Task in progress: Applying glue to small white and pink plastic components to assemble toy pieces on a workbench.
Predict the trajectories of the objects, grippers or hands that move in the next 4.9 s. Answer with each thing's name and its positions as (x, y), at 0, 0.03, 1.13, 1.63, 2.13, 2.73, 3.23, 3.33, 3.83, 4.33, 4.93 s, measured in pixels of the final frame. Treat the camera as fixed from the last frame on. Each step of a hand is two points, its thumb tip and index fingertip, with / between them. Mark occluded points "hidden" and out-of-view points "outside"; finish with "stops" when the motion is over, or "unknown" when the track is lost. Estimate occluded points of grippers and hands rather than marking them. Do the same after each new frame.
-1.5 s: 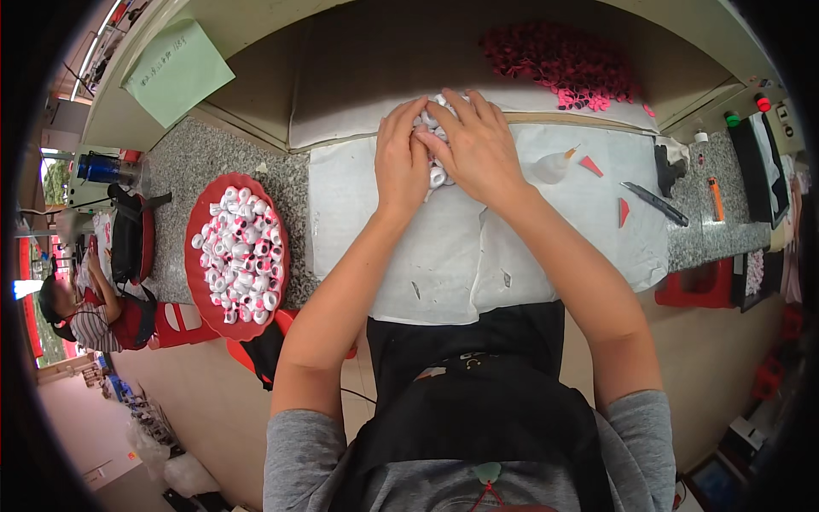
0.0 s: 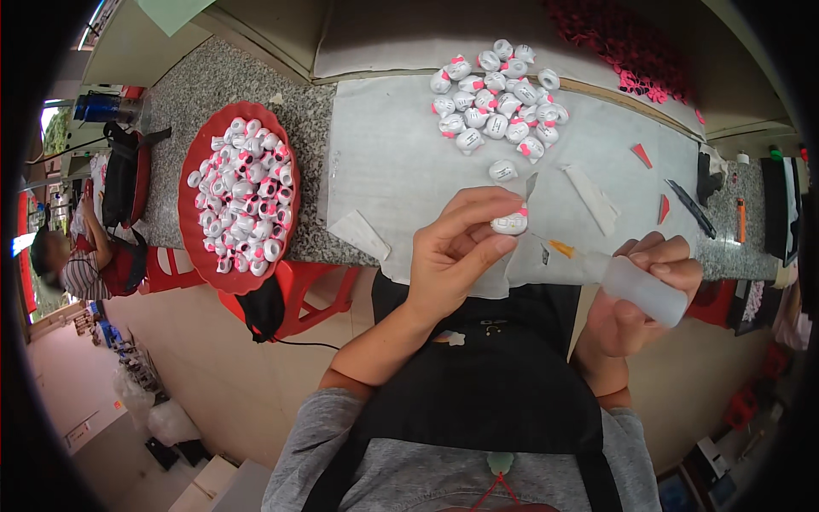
glue bottle with orange needle tip: (633, 285) (631, 290) (613, 310) (605, 311) (608, 308) (614, 317) (601, 199) (600, 197) (572, 277) (650, 236) (611, 321)
white toy head with pink bow: (509, 221) (511, 223) (519, 228) (522, 229) (522, 228) (523, 231) (520, 219) (520, 219) (527, 231) (513, 212) (519, 226)
folded white tissue: (590, 198) (590, 198) (590, 198) (590, 198) (590, 198) (590, 198) (578, 187) (576, 185) (543, 226) (605, 186) (605, 186)
left hand: (508, 242)/(513, 205) (508, 245)/(513, 206) (517, 253)/(511, 199) (521, 254)/(519, 204) (520, 255)/(518, 202) (521, 256)/(522, 209) (520, 241)/(517, 197) (521, 241)/(518, 197) (530, 249)/(527, 207) (510, 237)/(505, 190) (519, 252)/(511, 202)
right hand: (613, 312)/(659, 267) (603, 318)/(657, 272) (582, 329)/(640, 302) (580, 326)/(633, 304) (582, 313)/(635, 303) (595, 340)/(646, 311) (597, 198)/(613, 185) (589, 196)/(608, 184) (552, 251)/(576, 252) (638, 246)/(662, 220) (593, 344)/(634, 307)

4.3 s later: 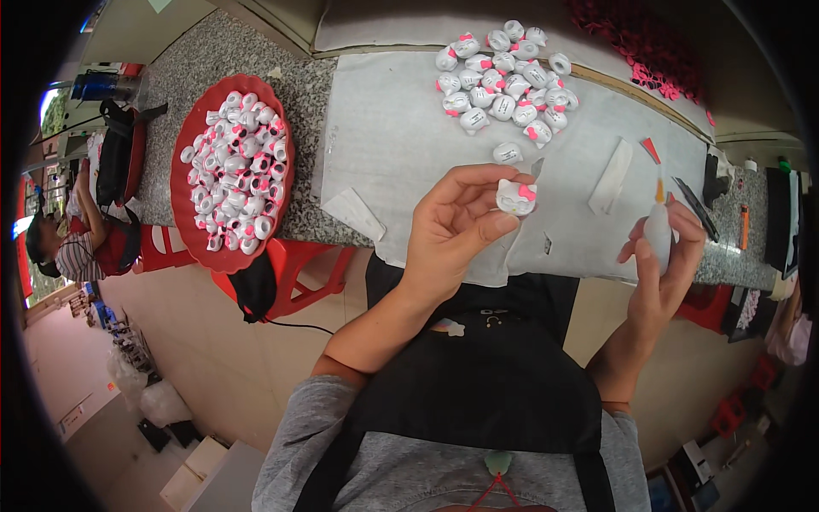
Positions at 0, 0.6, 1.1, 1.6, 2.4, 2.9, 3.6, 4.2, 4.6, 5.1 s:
glue bottle with orange needle tip: (658, 232) (620, 317) (610, 310) (606, 314) (616, 306) (614, 296) (607, 125) (587, 55) (644, 116) (609, 230)
white toy head with pink bow: (517, 196) (522, 212) (529, 216) (528, 213) (529, 213) (530, 211) (462, 174) (460, 167) (473, 183) (509, 191)
small pink toy sunglasses: hidden hidden hidden hidden hidden hidden hidden hidden (609, 95) (564, 213)
left hand: (513, 222)/(509, 172) (521, 239)/(516, 185) (524, 243)/(524, 193) (522, 238)/(524, 191) (525, 237)/(523, 187) (525, 235)/(523, 184) (464, 194)/(452, 151) (461, 189)/(450, 145) (474, 203)/(462, 158) (508, 213)/(501, 167)
right hand: (644, 241)/(670, 217) (597, 341)/(640, 304) (577, 328)/(636, 296) (566, 324)/(628, 300) (586, 313)/(641, 292) (576, 314)/(637, 284) (607, 10)/outside (576, 60)/(585, 49) (606, 109)/(612, 100) (572, 230)/(572, 215)

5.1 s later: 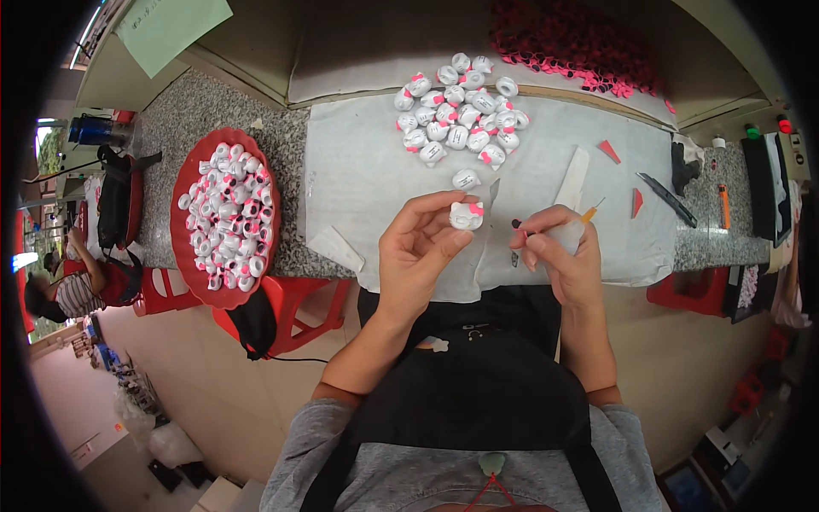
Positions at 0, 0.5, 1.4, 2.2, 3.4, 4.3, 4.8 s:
glue bottle with orange needle tip: (567, 237) (555, 247) (539, 250) (538, 256) (534, 254) (518, 239) (659, 235)
white toy head with pink bow: (466, 215) (479, 229) (496, 254) (492, 250) (492, 252) (472, 241) (358, 185)
small pink toy sunglasses: (521, 228) (494, 253) (493, 264) hidden hidden hidden (357, 185)
left hand: (467, 235)/(457, 195) (470, 246)/(467, 212) (480, 267)/(485, 238) (477, 267)/(480, 236) (483, 270)/(481, 244) (466, 255)/(462, 229) (412, 173)/(418, 143)
right hand: (530, 242)/(529, 228) (505, 259)/(518, 246) (491, 272)/(496, 236) (491, 264)/(491, 233) (492, 269)/(492, 239) (480, 252)/(473, 228) (662, 226)/(646, 210)

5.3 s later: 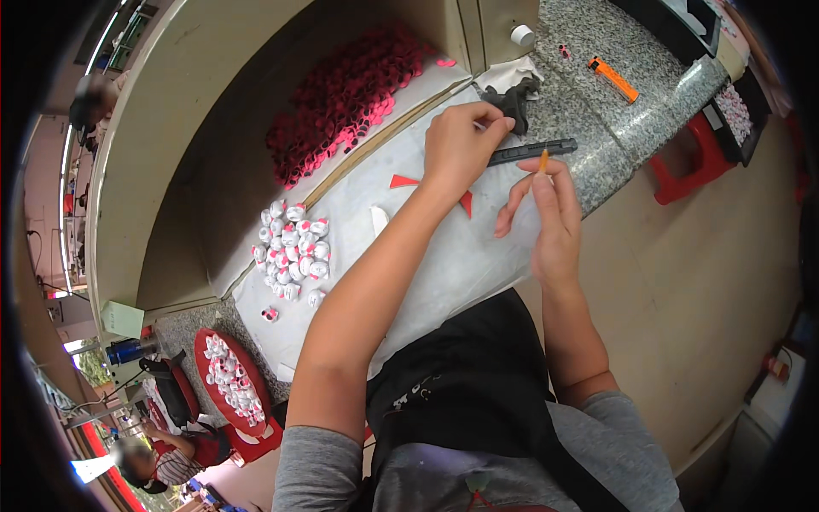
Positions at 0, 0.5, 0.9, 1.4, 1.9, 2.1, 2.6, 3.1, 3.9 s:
glue bottle with orange needle tip: (540, 192) (509, 200) (518, 204) (523, 232) (426, 267) (421, 277) (413, 296) (431, 301) (447, 299)
crumpled black rag: (511, 102) (506, 128) (515, 120) (517, 91) stops
black utility knife: (532, 151) (532, 151) (532, 151) (532, 151) (496, 144) (510, 131) (464, 204) (467, 206) (494, 209)
left hand: (511, 126)/(498, 130) (492, 150)/(495, 155) (498, 128)/(501, 137) (489, 177)/(482, 139) (436, 267)/(432, 214) (412, 260)/(430, 225) (398, 251)/(427, 255) (421, 248)/(446, 262) (445, 244)/(465, 259)
right hand: (542, 175)/(521, 168) (507, 178)/(492, 178) (517, 183)/(498, 194) (523, 210)/(509, 215) (525, 157)/(496, 130) (527, 162)/(490, 130) (484, 228)/(434, 209) (509, 223)/(466, 213) (528, 219)/(492, 204)

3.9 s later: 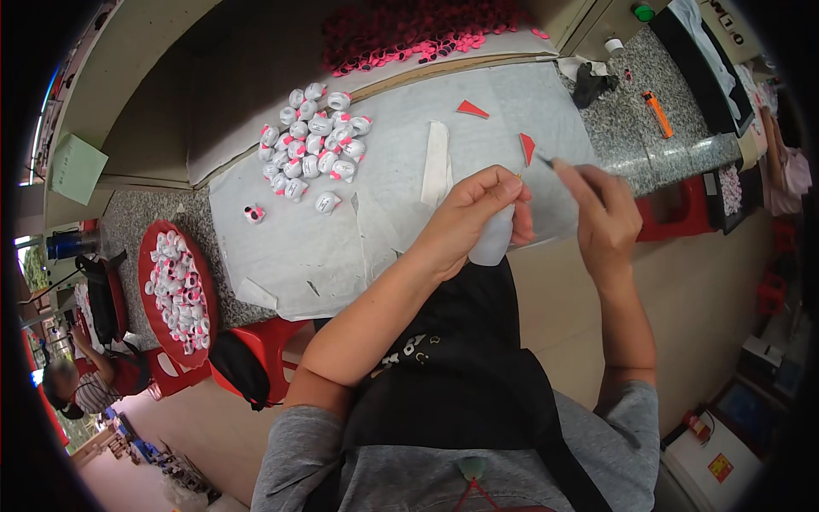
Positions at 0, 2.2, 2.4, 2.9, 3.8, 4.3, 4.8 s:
glue bottle with orange needle tip: (494, 234) (450, 168) (402, 145) (413, 173) (399, 199) (423, 244) (376, 295)
white toy head with pink bow: (328, 202) (328, 202) (328, 202) (326, 210) (322, 226) (323, 236) (324, 238)
black utility knife: (553, 166) (576, 126) (568, 122) stops
left hand: (514, 176)/(524, 200) (451, 126)/(467, 143) (391, 91)/(415, 99) (322, 197)/(317, 177) (315, 235)/(325, 205) (326, 255)/(310, 217) (330, 259)/(312, 220)
right hand: (585, 185)/(566, 158) (578, 127)/(559, 96) (539, 133)/(530, 93) (404, 194)/(403, 143) (395, 218)/(396, 170) (407, 261)/(459, 204) (361, 318)/(405, 281)

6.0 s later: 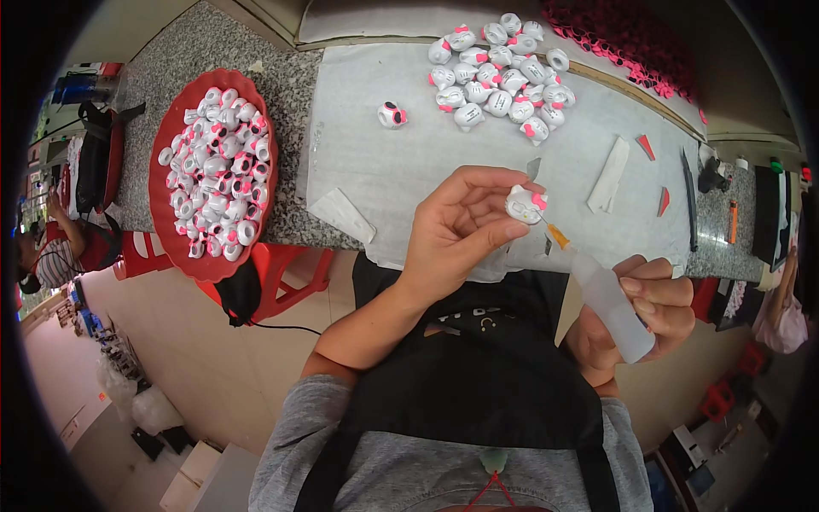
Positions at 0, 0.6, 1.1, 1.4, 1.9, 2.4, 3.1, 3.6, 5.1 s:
glue bottle with orange needle tip: (612, 306) (605, 304) (605, 305) (643, 260) (592, 43) (625, 206) (603, 236) (584, 241) (588, 222)
white toy head with pink bow: (526, 204) (530, 209) (529, 206) (495, 183) (474, 167) (510, 183) (537, 215) (535, 230) hidden
small pink toy sunglasses: hidden hidden hidden hidden hidden (567, 198) (535, 224) (535, 240) hidden
left hand: (523, 230)/(519, 179) (526, 235)/(527, 185) (521, 230)/(526, 191) (501, 216)/(494, 168) (476, 192)/(461, 146) (509, 210)/(500, 162) (531, 238)/(535, 200) (520, 247)/(532, 209) (452, 132)/(476, 116)
right hand: (597, 318)/(641, 309) (590, 319)/(635, 308) (586, 303)/(634, 308) (608, 269)/(663, 249) (587, 48)/(601, 33) (574, 203)/(580, 185) (552, 232)/(560, 220) (528, 249)/(540, 207) (579, 238)/(585, 194)

